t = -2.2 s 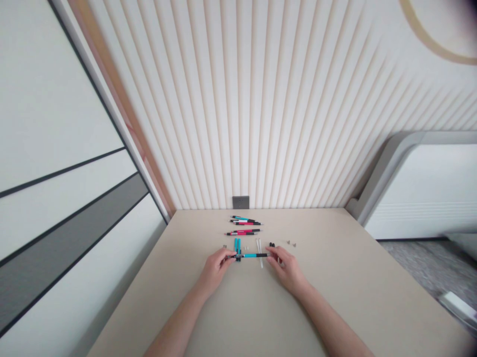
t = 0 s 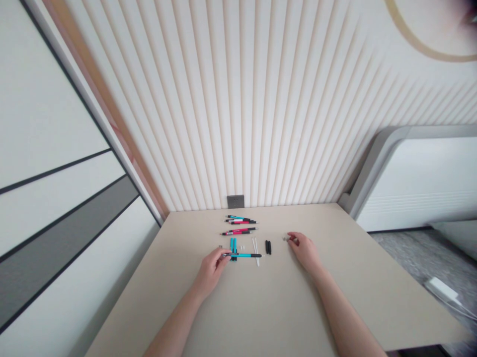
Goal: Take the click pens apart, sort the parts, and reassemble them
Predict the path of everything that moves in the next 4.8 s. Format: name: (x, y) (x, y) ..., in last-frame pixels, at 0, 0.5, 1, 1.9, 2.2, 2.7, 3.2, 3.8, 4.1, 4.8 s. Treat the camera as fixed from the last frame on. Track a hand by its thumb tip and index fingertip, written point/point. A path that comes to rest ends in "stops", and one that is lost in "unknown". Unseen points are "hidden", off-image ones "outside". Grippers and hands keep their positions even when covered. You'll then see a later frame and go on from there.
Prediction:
black pen grip: (256, 255) (256, 255) (256, 254) (260, 257) (260, 259) (258, 261) (262, 263) (262, 263) (263, 264) (286, 254)
right hand: (291, 242)/(287, 235) (291, 243)/(287, 236) (279, 247)/(275, 244) (265, 259)/(260, 257) (263, 261)/(262, 261) (263, 263)/(259, 262) (261, 267)/(258, 261) (261, 268)/(258, 262) (261, 267)/(259, 262) (279, 248)/(278, 251)

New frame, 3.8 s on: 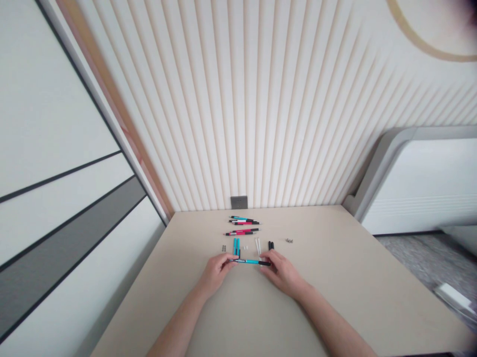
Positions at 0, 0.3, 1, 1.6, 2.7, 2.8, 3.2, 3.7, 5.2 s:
turquoise pen barrel with black clicker: (246, 261) (246, 261) (238, 252) (239, 256) (227, 247) (217, 240) (218, 244) (228, 251) (231, 250)
black pen grip: (265, 263) (266, 264) (289, 254) (288, 256) (288, 260) (288, 260) (288, 260) (288, 260) hidden
left hand: (235, 263)/(238, 260) (235, 263)/(238, 260) (231, 254)/(232, 252) (232, 259)/(233, 258) (220, 252)/(222, 249) (212, 246)/(212, 243) (214, 250)/(215, 246) (224, 259)/(229, 255) (230, 261)/(233, 258)
right hand: (263, 268)/(260, 262) (264, 267)/(261, 262) (282, 248)/(281, 252) (286, 252)/(284, 254) (259, 275)/(256, 276) (258, 275)/(256, 277) (264, 267)/(254, 263) (256, 251)/(254, 252) (276, 247)/(273, 245)

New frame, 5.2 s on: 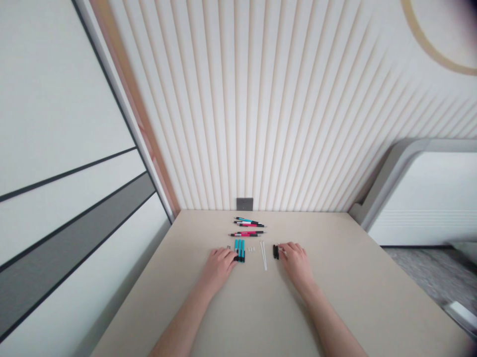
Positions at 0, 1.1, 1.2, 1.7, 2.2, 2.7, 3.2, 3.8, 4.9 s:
white ink refill: hidden (255, 261) (256, 260) (257, 250) (263, 249) stops
left hand: (236, 261)/(238, 258) (245, 262)/(247, 264) (245, 262)/(247, 263) (252, 259)/(250, 267) (268, 268)/(265, 269) (266, 268)/(272, 261) (266, 266)/(273, 267) stops
right hand: (282, 250)/(278, 248) (265, 262)/(261, 265) (267, 259)/(264, 263) (273, 255)/(271, 261) (270, 260)/(268, 265) (276, 253)/(270, 254) (276, 254)/(271, 255) (277, 255)/(270, 254) (275, 253)/(270, 246)

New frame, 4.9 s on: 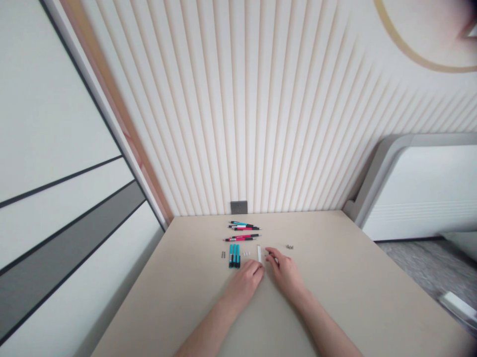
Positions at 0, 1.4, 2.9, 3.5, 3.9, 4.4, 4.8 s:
black pen grip: (277, 261) (283, 257) (280, 249) (277, 253) stops
left hand: (262, 276)/(268, 273) (218, 256)/(221, 254) (220, 258)/(225, 255) stops
right hand: (270, 257)/(265, 251) (285, 261)/(278, 248) (286, 249)/(283, 245) (284, 257)/(281, 255) (284, 256)/(280, 250) (280, 259)/(276, 253) (282, 260)/(275, 251)

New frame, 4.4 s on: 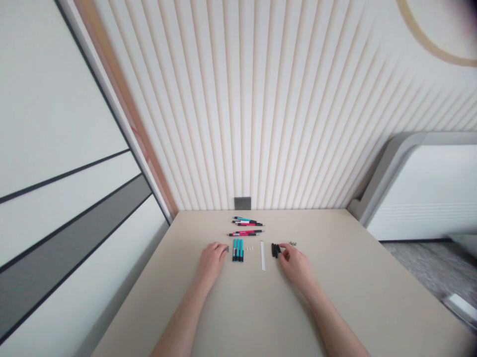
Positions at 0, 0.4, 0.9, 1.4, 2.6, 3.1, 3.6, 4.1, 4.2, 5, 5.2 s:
red click pen: (242, 234) (242, 234) (242, 234) (242, 234) (242, 234) (242, 234) (242, 234) (242, 233) (243, 235) (248, 252) (250, 252)
left hand: (225, 251)/(229, 248) (224, 252)/(229, 248) (224, 250)/(229, 247) (224, 249)/(228, 247) (223, 250)/(228, 248) (223, 250)/(228, 247) (226, 241)/(230, 238) (228, 236)/(230, 235) (229, 236)/(231, 237) (230, 250)/(233, 247) (232, 253)/(235, 249)
right hand: (283, 254)/(279, 248) (284, 255)/(278, 246) (282, 254)/(276, 249) (280, 257)/(276, 246) (276, 257)/(275, 236) (276, 258)/(273, 242) (278, 258)/(273, 244) (277, 249)/(273, 242) (276, 249)/(272, 244) (268, 252)/(268, 265) (269, 252)/(270, 266)

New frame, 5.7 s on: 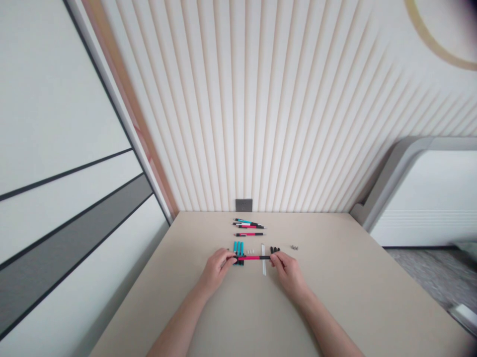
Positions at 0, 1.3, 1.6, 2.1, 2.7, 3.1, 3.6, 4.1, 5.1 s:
silver cone pen tip: (271, 258) (271, 255) (271, 255) (295, 243) (300, 248) stops
right hand: (273, 255)/(272, 267) (273, 254)/(270, 264) (271, 256)/(269, 256) (296, 244)/(294, 242) (304, 251)/(300, 236) (301, 247)/(299, 236) (268, 261)/(266, 272) (270, 260)/(265, 258) (266, 265)/(261, 263)

